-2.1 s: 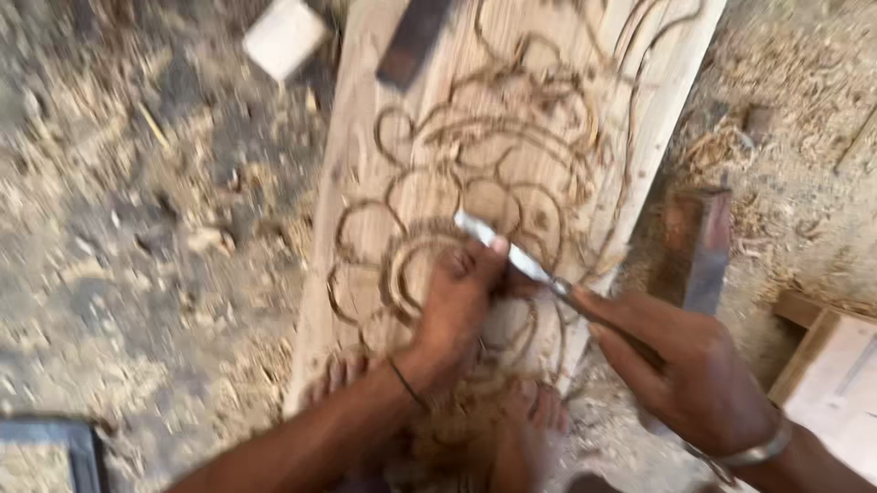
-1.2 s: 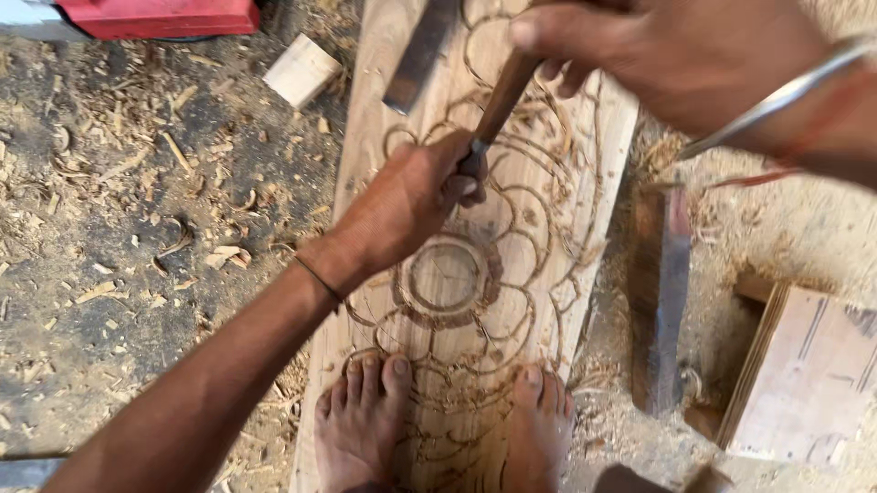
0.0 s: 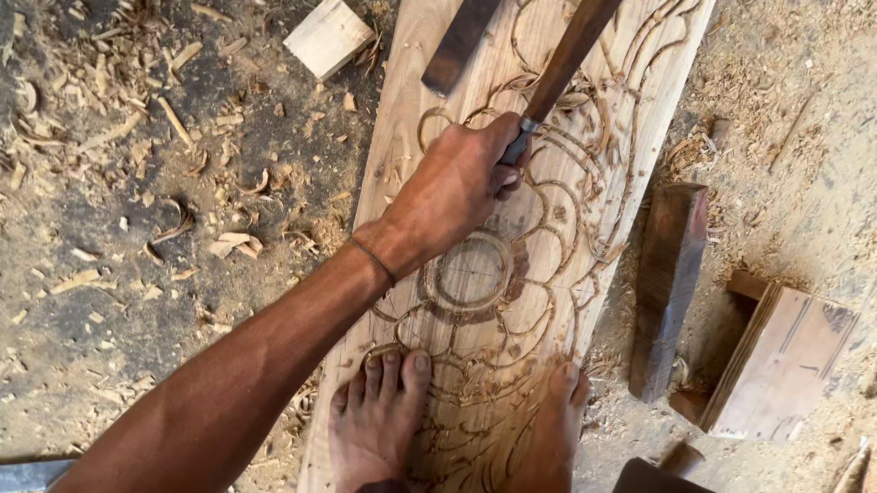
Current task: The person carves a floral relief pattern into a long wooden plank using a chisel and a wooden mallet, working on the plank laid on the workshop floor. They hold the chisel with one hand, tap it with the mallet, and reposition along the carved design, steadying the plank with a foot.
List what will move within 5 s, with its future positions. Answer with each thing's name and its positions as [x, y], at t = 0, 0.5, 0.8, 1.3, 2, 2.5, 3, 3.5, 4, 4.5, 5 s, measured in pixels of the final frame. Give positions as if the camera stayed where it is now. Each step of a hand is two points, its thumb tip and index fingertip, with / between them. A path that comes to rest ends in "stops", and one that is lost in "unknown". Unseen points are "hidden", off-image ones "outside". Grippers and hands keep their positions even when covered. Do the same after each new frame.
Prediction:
wooden-handled chisel: [532, 118] [527, 138] [525, 120] [531, 138] [507, 115] [498, 103] [493, 113] [497, 124] [496, 131] [494, 119] [497, 129]
dark wooden block mallet: [669, 288] [669, 288] [669, 288] [669, 288] [658, 289] [709, 270] hidden hidden hidden hidden hidden
left hand: [507, 170]/[511, 156] [495, 173]/[510, 166] [490, 162]/[507, 142] [493, 182]/[508, 166] [489, 157]/[498, 154] [480, 152]/[485, 145] [471, 159]/[481, 157] [482, 175]/[481, 159] [488, 175]/[484, 173] [492, 173]/[483, 157] [479, 179]/[477, 168]
right hand: [417, 352]/[391, 364] [418, 352]/[386, 363] [417, 347]/[393, 361] [427, 348]/[394, 353] [647, 314]/[690, 288] [677, 257]/[704, 241] [504, 368]/[505, 369] [503, 374]/[510, 382] [502, 375]/[510, 379] [498, 377]/[511, 375] [501, 374]/[510, 368]

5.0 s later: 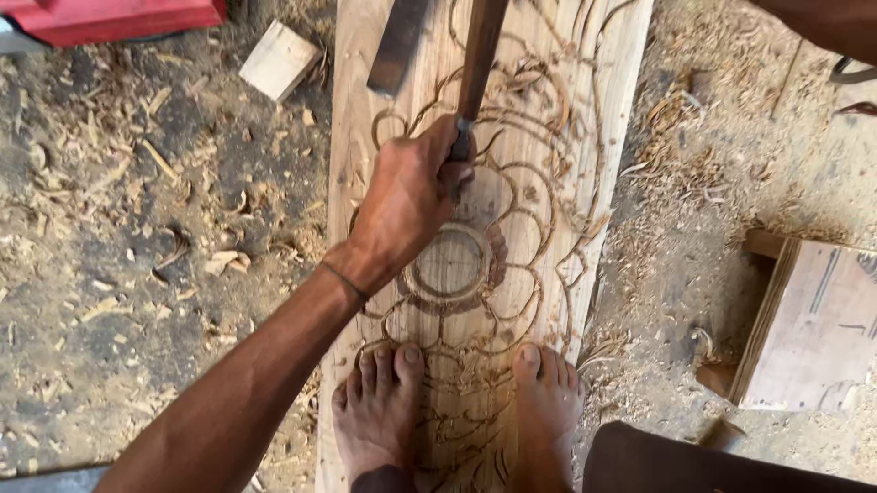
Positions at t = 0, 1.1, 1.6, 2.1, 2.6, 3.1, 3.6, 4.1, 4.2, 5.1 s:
wooden-handled chisel: [467, 115] [477, 135] [466, 115] [448, 112] [440, 105] [439, 103] [446, 109] [447, 128] [417, 108] [424, 132]
left hand: [459, 167]/[453, 157] [454, 173]/[463, 172] [467, 165]/[455, 158] [450, 161]/[447, 157] [446, 157]/[443, 155] [447, 156]/[445, 153] [440, 159]/[441, 152] [444, 168]/[456, 175] [432, 151]/[440, 150] [432, 174]/[440, 187]

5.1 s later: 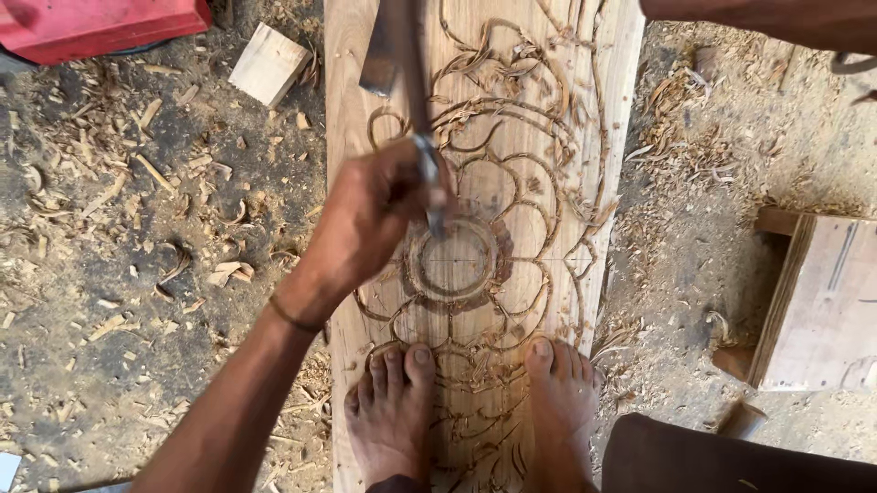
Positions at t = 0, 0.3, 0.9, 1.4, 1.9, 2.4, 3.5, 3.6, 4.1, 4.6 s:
wooden-handled chisel: [421, 126] [437, 107] [449, 129] [452, 126] [453, 133] [421, 102] [572, 159] [564, 161] [573, 188] [563, 188]
dark wooden block mallet: hidden hidden hidden hidden hidden hidden [716, 255] [714, 263] [742, 227] [745, 221]
left hand: [431, 168]/[441, 182] [442, 154]/[446, 156] [446, 167]/[456, 169] [460, 173]/[448, 166] [460, 179]/[453, 178] [425, 149]/[434, 154] [542, 180]/[550, 172] [538, 177]/[547, 174] [552, 179]/[562, 181] [543, 183]/[552, 183]
right hand: [536, 356]/[545, 349] [535, 353]/[545, 349] [536, 349]/[542, 350] [534, 357]/[543, 354] [533, 352]/[540, 351] [537, 354]/[543, 346] [675, 311]/[726, 265] [672, 324]/[739, 269] [688, 299]/[715, 319] [513, 358]/[521, 363]

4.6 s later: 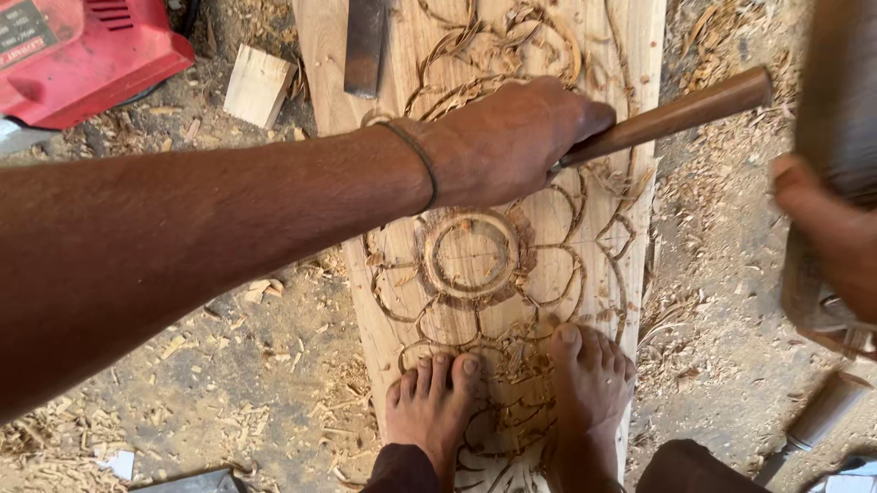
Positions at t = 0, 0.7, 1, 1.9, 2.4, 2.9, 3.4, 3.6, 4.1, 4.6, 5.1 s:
wooden-handled chisel: [592, 148] [570, 139] [577, 133] [572, 134] [558, 119] [547, 122] [534, 109] [558, 112] [584, 135] [581, 141] [587, 143]
dark wooden block mallet: [839, 151] [820, 106] [842, 218] [844, 120] [846, 193] [838, 106] [843, 104] [852, 106] [858, 119] [847, 120] [841, 114]
left hand: [568, 146]/[580, 144] [544, 132]/[559, 146] [550, 134]/[565, 130] [534, 137]/[561, 128] [525, 131]/[547, 120] [511, 135]/[534, 116] [510, 127]/[523, 116] [519, 121]/[547, 113] [555, 136]/[574, 130] [552, 147]/[560, 149] [561, 145]/[572, 146]

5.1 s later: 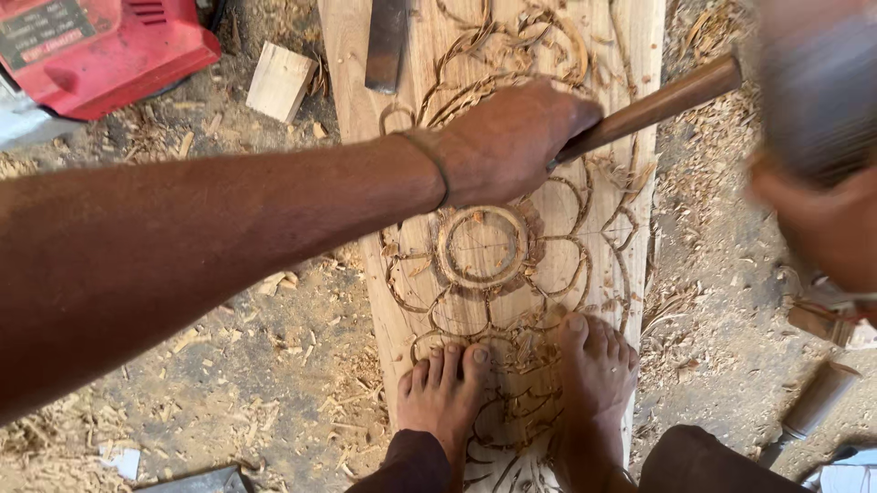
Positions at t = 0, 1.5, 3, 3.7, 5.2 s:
wooden-handled chisel: [586, 141] [610, 142] [558, 107] [533, 114] [528, 111]
dark wooden block mallet: [819, 116] [807, 123] [806, 109] [758, 64] [813, 60]
left hand: [563, 143]/[573, 144] [575, 149]/[583, 145] [525, 129]/[534, 120] [501, 137]/[517, 116] [502, 133]/[513, 126]

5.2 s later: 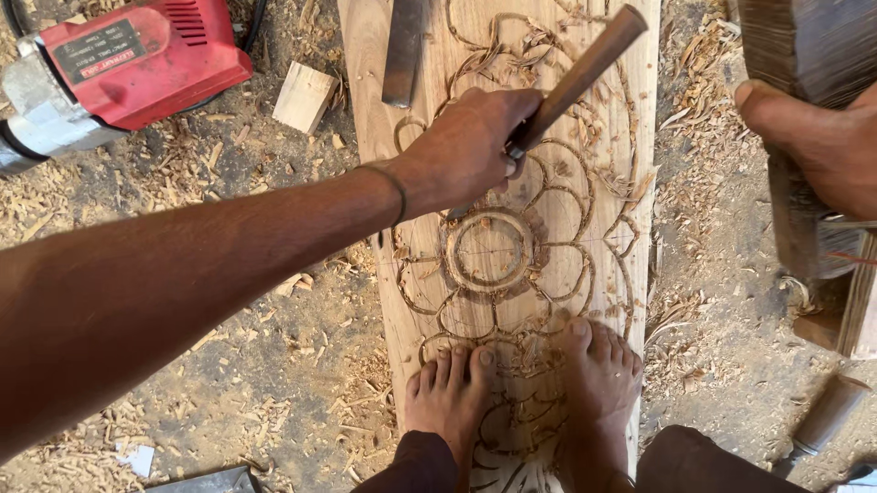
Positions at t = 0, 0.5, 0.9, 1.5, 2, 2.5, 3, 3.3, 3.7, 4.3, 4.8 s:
wooden-handled chisel: [534, 129] [534, 133] [513, 76] [534, 115] [531, 132] [524, 94] [450, 336] [433, 164] [433, 185] [429, 185] [435, 194]
dark wooden block mallet: [809, 82] [796, 77] [769, 95] [752, 68] [786, 93] [724, 135] [674, 233] [647, 238] [636, 248] stops
left hand: [510, 149]/[520, 143] [505, 156]/[516, 146] [511, 94]/[515, 81] [510, 140]/[520, 132] [502, 161]/[510, 158] [505, 125]/[520, 105] [454, 340]/[480, 351] [437, 190]/[457, 185] [445, 182]/[455, 173] [462, 201]/[441, 182] [471, 205]/[460, 197]
right hand: [575, 331]/[591, 326] [575, 326]/[585, 328] [581, 325]/[595, 322] [574, 324]/[588, 322] [581, 327]/[590, 327] [679, 176]/[747, 47] [636, 264]/[668, 171] [620, 269]/[643, 179] [612, 276]/[635, 191] stops

